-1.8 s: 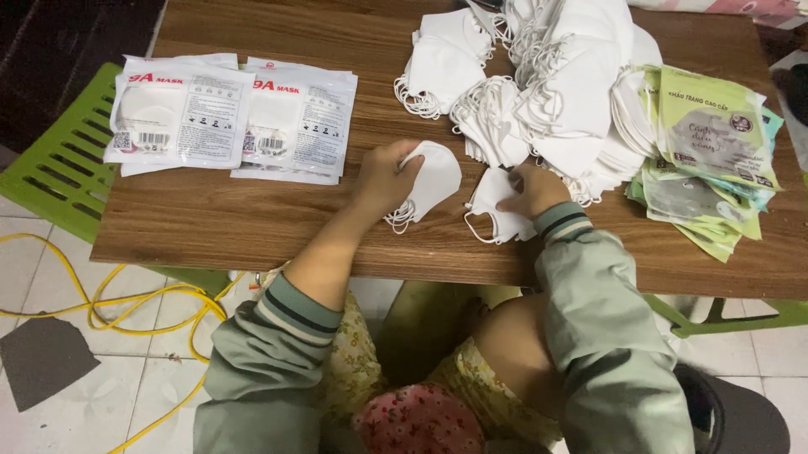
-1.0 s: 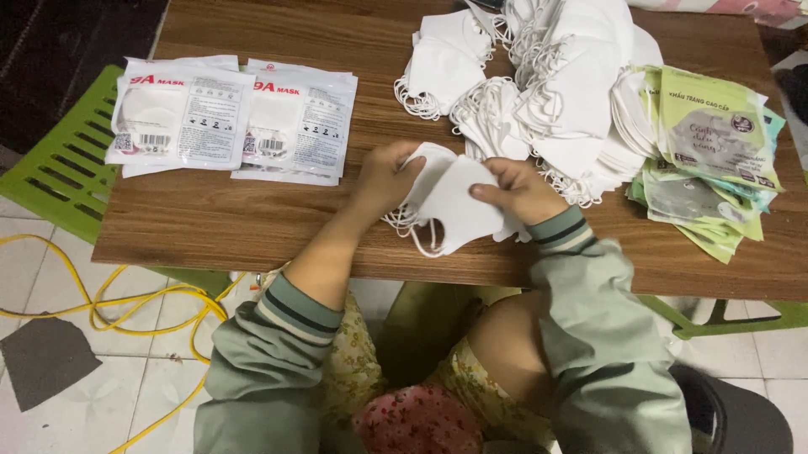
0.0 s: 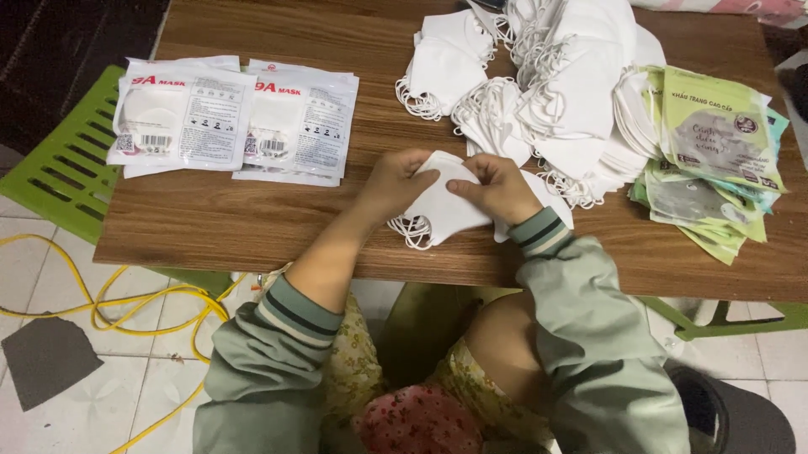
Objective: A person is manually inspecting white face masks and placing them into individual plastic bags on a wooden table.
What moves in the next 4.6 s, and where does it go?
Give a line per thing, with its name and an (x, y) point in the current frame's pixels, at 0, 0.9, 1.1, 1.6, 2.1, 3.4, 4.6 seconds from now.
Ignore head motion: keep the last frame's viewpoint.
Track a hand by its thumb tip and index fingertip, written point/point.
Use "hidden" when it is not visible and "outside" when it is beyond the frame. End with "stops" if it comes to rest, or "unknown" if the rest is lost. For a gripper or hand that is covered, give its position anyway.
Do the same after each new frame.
small stack of white face masks: (436, 197) (428, 170) (431, 174) (428, 175) (431, 191) (432, 180) (432, 199)
white face mask: (545, 199) (500, 202) (499, 203) (496, 197) (455, 207) hidden hidden
white face mask: hidden hidden hidden hidden (552, 199) (511, 215) (455, 213)
left hand: (438, 174)/(443, 160) (412, 162)/(427, 151) (420, 165)/(429, 152) (420, 159)/(430, 152) (446, 177)/(444, 170) (427, 160)/(429, 158) (442, 173)/(449, 176)
right hand: (448, 185)/(455, 178) (507, 182)/(510, 168) (500, 199)/(514, 175) (501, 181)/(506, 171) (453, 188)/(456, 176) (499, 219)/(515, 174) (457, 185)/(461, 177)

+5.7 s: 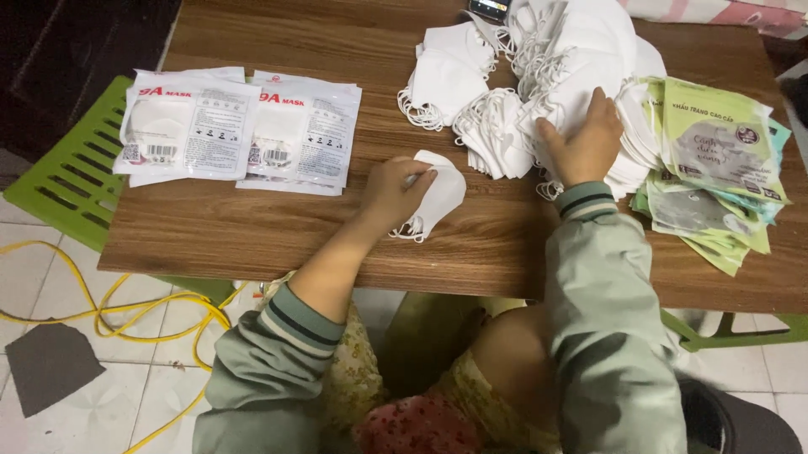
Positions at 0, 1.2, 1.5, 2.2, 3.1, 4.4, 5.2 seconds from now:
small stack of white face masks: (437, 193) (435, 191) (439, 193) (438, 199) (443, 210) (456, 210) (445, 211)
large bunch of white face masks: (574, 111) (560, 140) stops
white face mask: hidden (542, 195) (531, 191) (494, 207) (461, 219) hidden hidden
white face mask: hidden hidden hidden hidden hidden (536, 186) (473, 213)
left hand: (432, 173)/(435, 171) (428, 170)/(432, 169) (431, 172)/(433, 168) (437, 174)/(435, 173) (453, 189)/(450, 182) (449, 180)/(450, 176) (449, 175)/(453, 171)
right hand: (543, 123)/(599, 90) (550, 214)/(538, 183) (540, 197)/(547, 169) (505, 183)/(508, 171) (465, 191)/(471, 191) (539, 182)/(552, 173) (475, 190)/(479, 183)

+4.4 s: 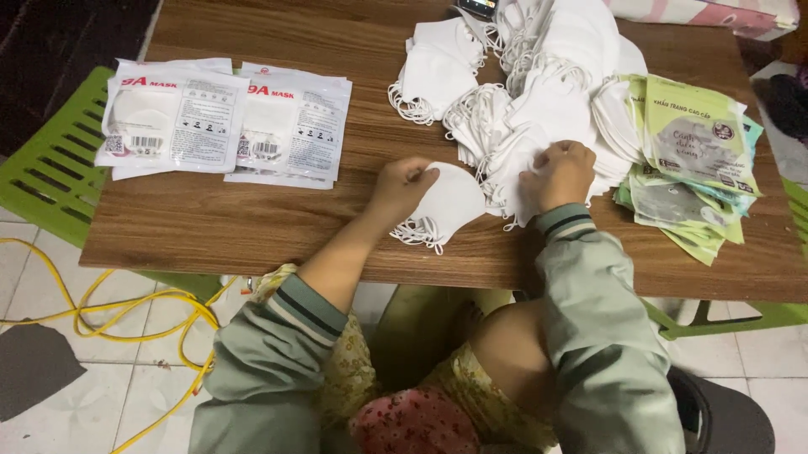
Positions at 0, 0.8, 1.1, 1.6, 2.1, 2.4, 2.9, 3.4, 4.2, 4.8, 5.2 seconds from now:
white face mask: (523, 179) (462, 205) (459, 206) (452, 196) hidden hidden hidden hidden hidden hidden hidden
right hand: (526, 175)/(538, 166) (464, 181)/(468, 175) (457, 181)/(462, 178) (443, 189)/(450, 150) (474, 164)/(477, 149) (521, 176)/(552, 148) (532, 170)/(557, 149) (551, 161)/(555, 154) (531, 170)/(539, 151) (537, 166)/(547, 154) (538, 167)/(546, 159)

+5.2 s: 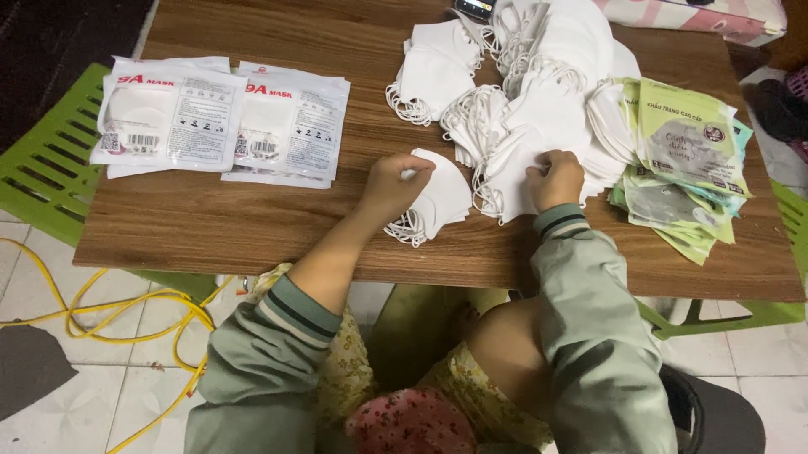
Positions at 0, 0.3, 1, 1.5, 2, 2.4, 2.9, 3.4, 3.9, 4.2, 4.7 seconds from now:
small stack of white face masks: (437, 193) (437, 193) (436, 193) (436, 194) (433, 192) (429, 198) (429, 191) (431, 191) (419, 181) (414, 187) (428, 192)
white face mask: (516, 177) (516, 177) (516, 179) (515, 180) (508, 160) (455, 205) (442, 192) (442, 190) (418, 165) hidden hidden
white face mask: hidden hidden hidden hidden hidden hidden hidden hidden (500, 143) (462, 173) (442, 188)
left hand: (427, 171)/(432, 164) (428, 172)/(433, 166) (428, 173)/(433, 167) (428, 175)/(433, 170) (422, 168)/(427, 165) (449, 168)/(441, 169) (419, 154)/(424, 158) (421, 153)/(423, 155) (401, 139)/(402, 144) (407, 147)/(415, 157) (418, 146)/(430, 164)
right hand: (535, 169)/(542, 160) (537, 167)/(542, 160) (541, 170)/(546, 167) (534, 174)/(542, 171) (541, 141)/(549, 134) (460, 176)/(465, 164) (461, 202)/(453, 176) (465, 189)/(471, 183) (536, 139)/(542, 136) (492, 150)/(496, 145) (462, 166)/(466, 164)

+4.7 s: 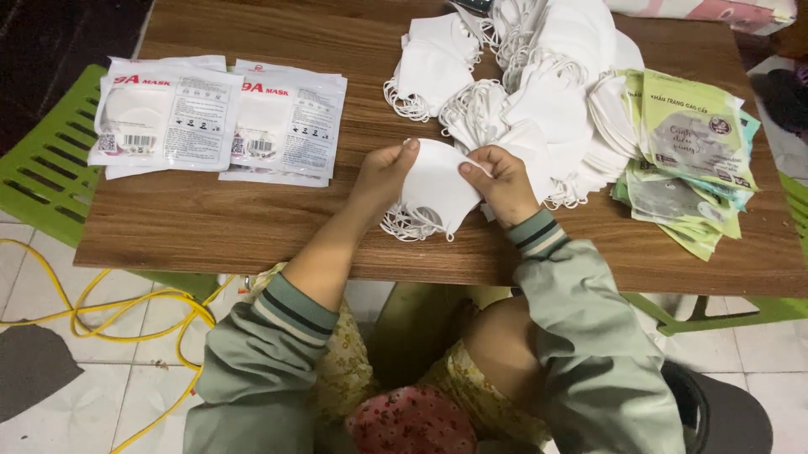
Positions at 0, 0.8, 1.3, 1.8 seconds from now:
white face mask: hidden (502, 181) (504, 171) (448, 200)
left hand: (417, 143)/(430, 161) (410, 146)/(419, 156) (399, 141)/(408, 154) (433, 156)/(440, 175)
right hand: (463, 162)/(467, 161) (511, 171)/(530, 153) (526, 132)/(533, 125) (448, 174)/(457, 154)

